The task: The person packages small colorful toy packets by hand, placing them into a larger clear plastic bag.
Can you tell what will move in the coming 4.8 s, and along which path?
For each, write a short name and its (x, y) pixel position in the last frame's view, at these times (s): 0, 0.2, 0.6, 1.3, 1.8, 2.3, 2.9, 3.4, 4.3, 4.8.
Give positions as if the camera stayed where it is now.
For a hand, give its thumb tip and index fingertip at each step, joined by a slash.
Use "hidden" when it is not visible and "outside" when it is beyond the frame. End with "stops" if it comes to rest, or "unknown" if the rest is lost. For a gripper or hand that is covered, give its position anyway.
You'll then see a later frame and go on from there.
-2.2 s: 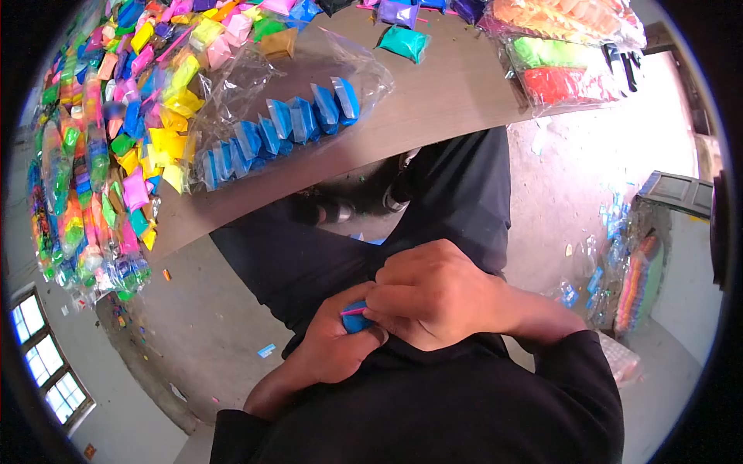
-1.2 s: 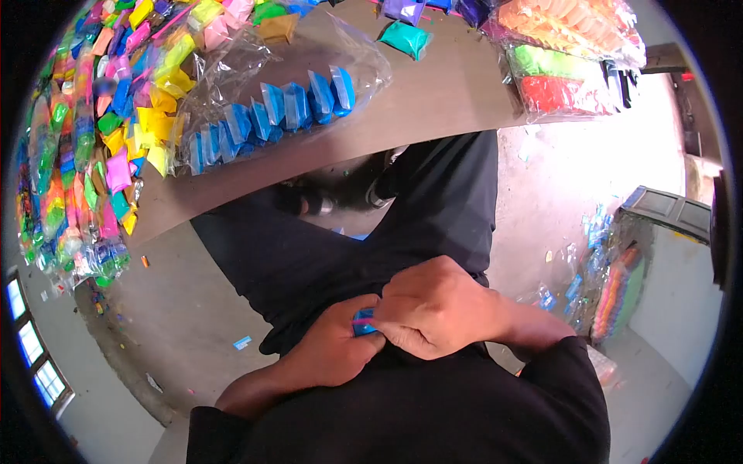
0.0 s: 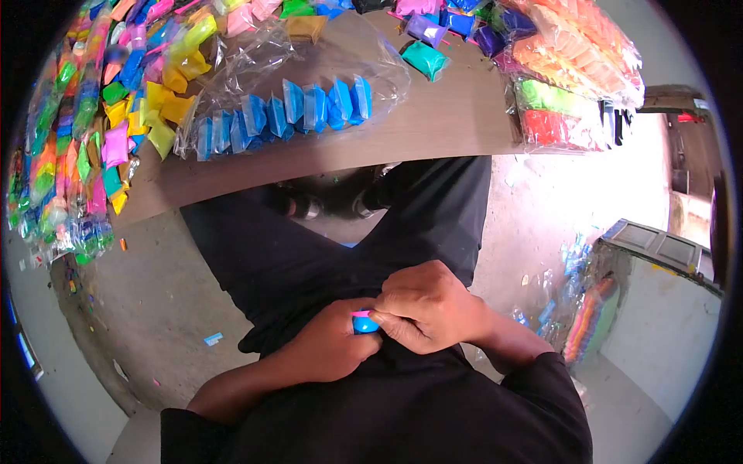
small blue clay packet: (365, 322) (362, 323) (363, 329) (357, 326) (344, 326) (340, 327) (340, 328) (350, 332) (353, 324) (352, 323)
small pink plastic tool: (362, 313) (365, 335) (365, 334) (364, 335) (356, 329) (358, 322) (359, 334) stops
left hand: (377, 340)/(383, 331) (376, 343)/(385, 335) (374, 351)/(379, 344) (369, 347)/(378, 336) (370, 330)/(363, 326) (368, 330)/(359, 326) (367, 332)/(358, 325) (370, 340)/(361, 323) (369, 333)/(363, 308) (361, 329)/(354, 304)
right hand: (378, 323)/(388, 316) (382, 337)/(391, 329) (384, 337)/(393, 330) (381, 333)/(398, 332) (369, 336)/(371, 335) (370, 336)/(378, 337) (369, 335)/(377, 340) (366, 344)/(379, 347) (364, 344)/(383, 346) (370, 336)/(378, 342)

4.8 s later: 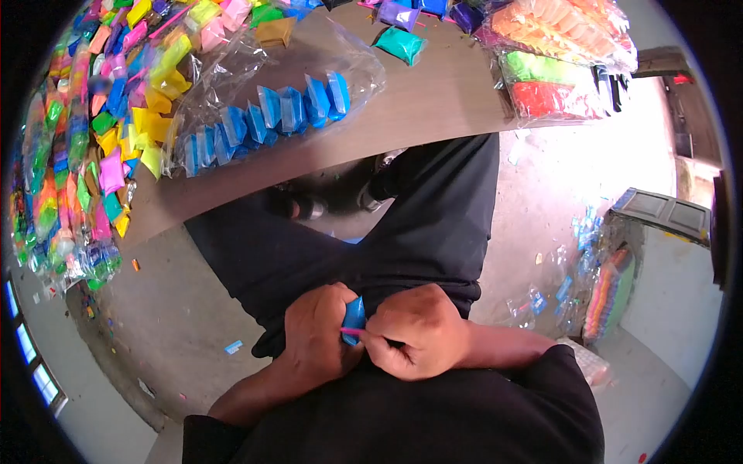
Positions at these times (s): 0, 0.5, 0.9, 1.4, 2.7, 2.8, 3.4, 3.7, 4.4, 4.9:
small blue clay packet: (353, 320) (343, 313) (345, 309) (350, 293) (335, 286) (334, 288) (335, 295) stops
small pink plastic tool: (353, 332) (350, 318) (357, 299) (375, 247) (359, 269) (357, 273) (348, 287) (349, 292) (351, 291) (353, 284)
left hand: (363, 326)/(353, 302) (365, 321)/(356, 302) (372, 319)/(369, 311) (367, 308)/(359, 284) (304, 257)/(342, 295) (303, 260)/(344, 293) (305, 270)/(342, 292) (304, 272)/(340, 290) (311, 277)/(342, 293) (304, 274)/(338, 290)
right hand: (369, 333)/(377, 339) (367, 326)/(376, 326) (376, 293)/(382, 295) (381, 260)/(388, 261) (371, 277)/(374, 274) (368, 284)/(372, 275) (361, 294)/(366, 291) stops

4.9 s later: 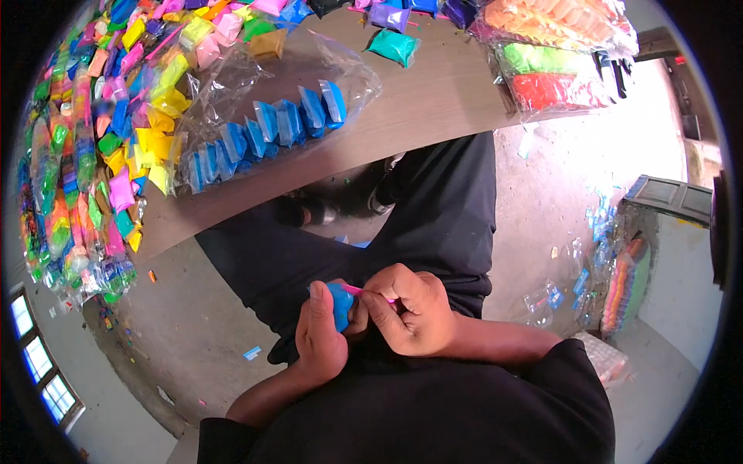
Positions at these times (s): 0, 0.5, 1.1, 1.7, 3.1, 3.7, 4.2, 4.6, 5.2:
small blue clay packet: (340, 305) (337, 309) (336, 306) (329, 319) (317, 306) (328, 301) (326, 298) (326, 296) (346, 290)
small pink plastic tool: (356, 291) (355, 297) (347, 311) (344, 313) (350, 280) (332, 306) (333, 308) (349, 262) (368, 247)
left hand: (310, 283)/(345, 297) (313, 296)/(350, 298) (306, 298)/(347, 299) (322, 338)/(343, 306) (271, 291)/(333, 300) (290, 266)/(339, 301) (299, 264)/(332, 307) (308, 266)/(332, 312) (321, 266)/(354, 293)
right hand: (363, 305)/(368, 301) (364, 307)/(372, 304) (361, 314)/(368, 312) (356, 324)/(358, 324) (359, 298)/(361, 296) (362, 319)/(358, 317) (360, 317)/(360, 312) (361, 278)/(363, 275) (350, 267)/(352, 271)

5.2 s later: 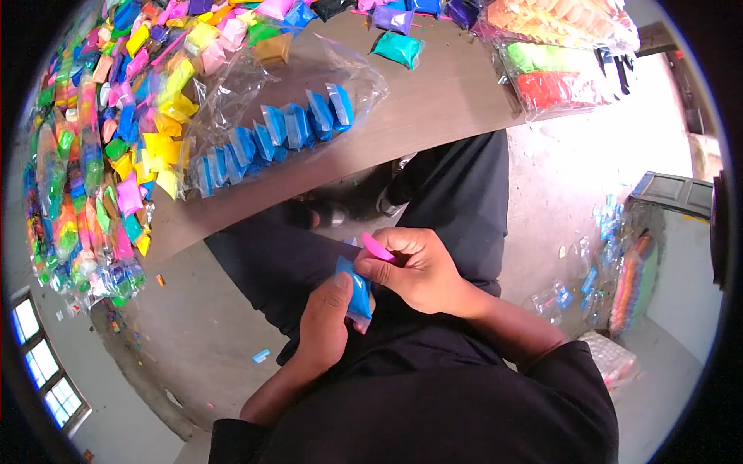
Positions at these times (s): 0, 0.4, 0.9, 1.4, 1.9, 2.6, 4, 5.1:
small blue clay packet: (356, 291) (340, 288) (336, 289) (335, 298) (333, 299) (329, 295) (329, 307) (345, 286)
small pink plastic tool: (377, 248) (361, 290) (345, 319) (343, 313) (348, 296) (343, 300) (342, 320) (383, 242)
left hand: (331, 268)/(364, 294) (326, 274)/(346, 300) (325, 280)/(342, 291) (324, 278)/(344, 299) (321, 294)/(337, 306) (307, 283)/(330, 294) (309, 306)/(304, 294) (365, 300)/(335, 288)
right hand: (360, 269)/(362, 273) (371, 297)/(375, 296) (366, 323)/(368, 323) (365, 325)/(369, 326) (366, 312)/(372, 310) (361, 311)/(370, 312) (365, 334)/(372, 329) (362, 270)/(356, 258)

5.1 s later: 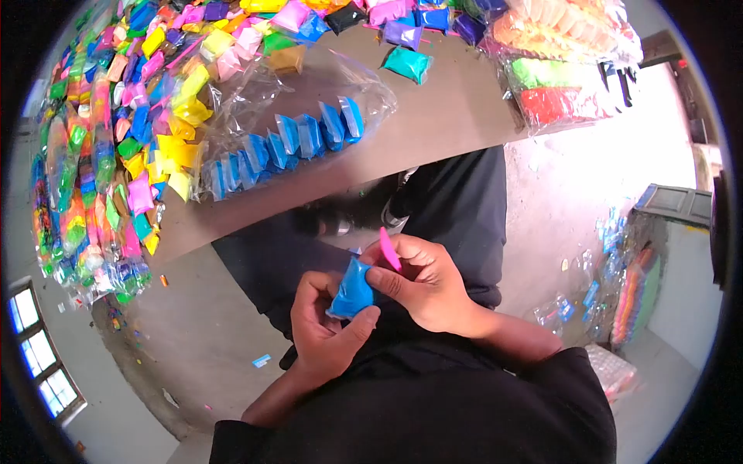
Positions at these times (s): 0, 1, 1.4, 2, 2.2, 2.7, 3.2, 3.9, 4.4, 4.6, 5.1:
small blue clay packet: (352, 290) (348, 267) (349, 261) (354, 267) (352, 284) (326, 294) (328, 293) (346, 293) (326, 291) stops
small pink plastic tool: (389, 249) (392, 252) (409, 260) (411, 252) (389, 266) (368, 268) (365, 289) (387, 274) (394, 282) stops
left hand: (370, 305)/(342, 292) (318, 260)/(331, 253) (289, 239)/(332, 231) (375, 318)/(334, 246) (353, 291)/(340, 260) (331, 283)/(340, 278) (332, 286)/(338, 274) (327, 274)/(341, 275) (343, 278)/(342, 280) stops
right hand: (369, 275)/(363, 264) (359, 279)/(361, 269) (371, 270)/(370, 258) (376, 264)/(371, 252) (365, 288)/(353, 272) (384, 273)/(377, 263) (376, 296)/(376, 291) (364, 288)/(362, 278) (359, 308)/(357, 291) stops

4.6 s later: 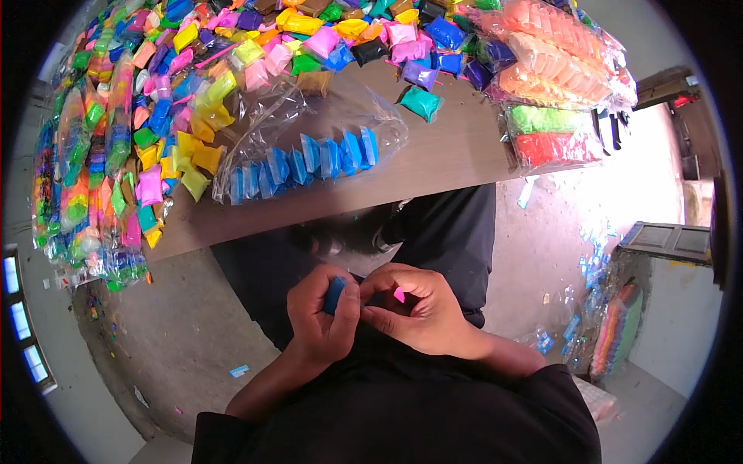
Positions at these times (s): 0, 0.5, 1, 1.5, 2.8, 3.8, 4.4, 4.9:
small blue clay packet: (336, 296) (338, 298) (336, 294) (346, 294) (355, 300) (350, 298) stops
small pink plastic tool: (399, 295) (398, 296) (386, 280) (371, 281) (368, 287) (377, 290) (377, 293) (375, 297)
left hand: (354, 286)/(350, 288) (354, 291)/(351, 289) (352, 284)/(349, 280) (360, 288)/(354, 277) (366, 293)/(367, 286) (355, 287)/(360, 285) stops
right hand: (364, 317)/(364, 300) (364, 319)/(363, 297) (381, 290)/(385, 275) (382, 288)/(387, 286) (381, 283)/(383, 305) (389, 297)/(393, 298) (391, 295)/(389, 298) (389, 301)/(390, 303)

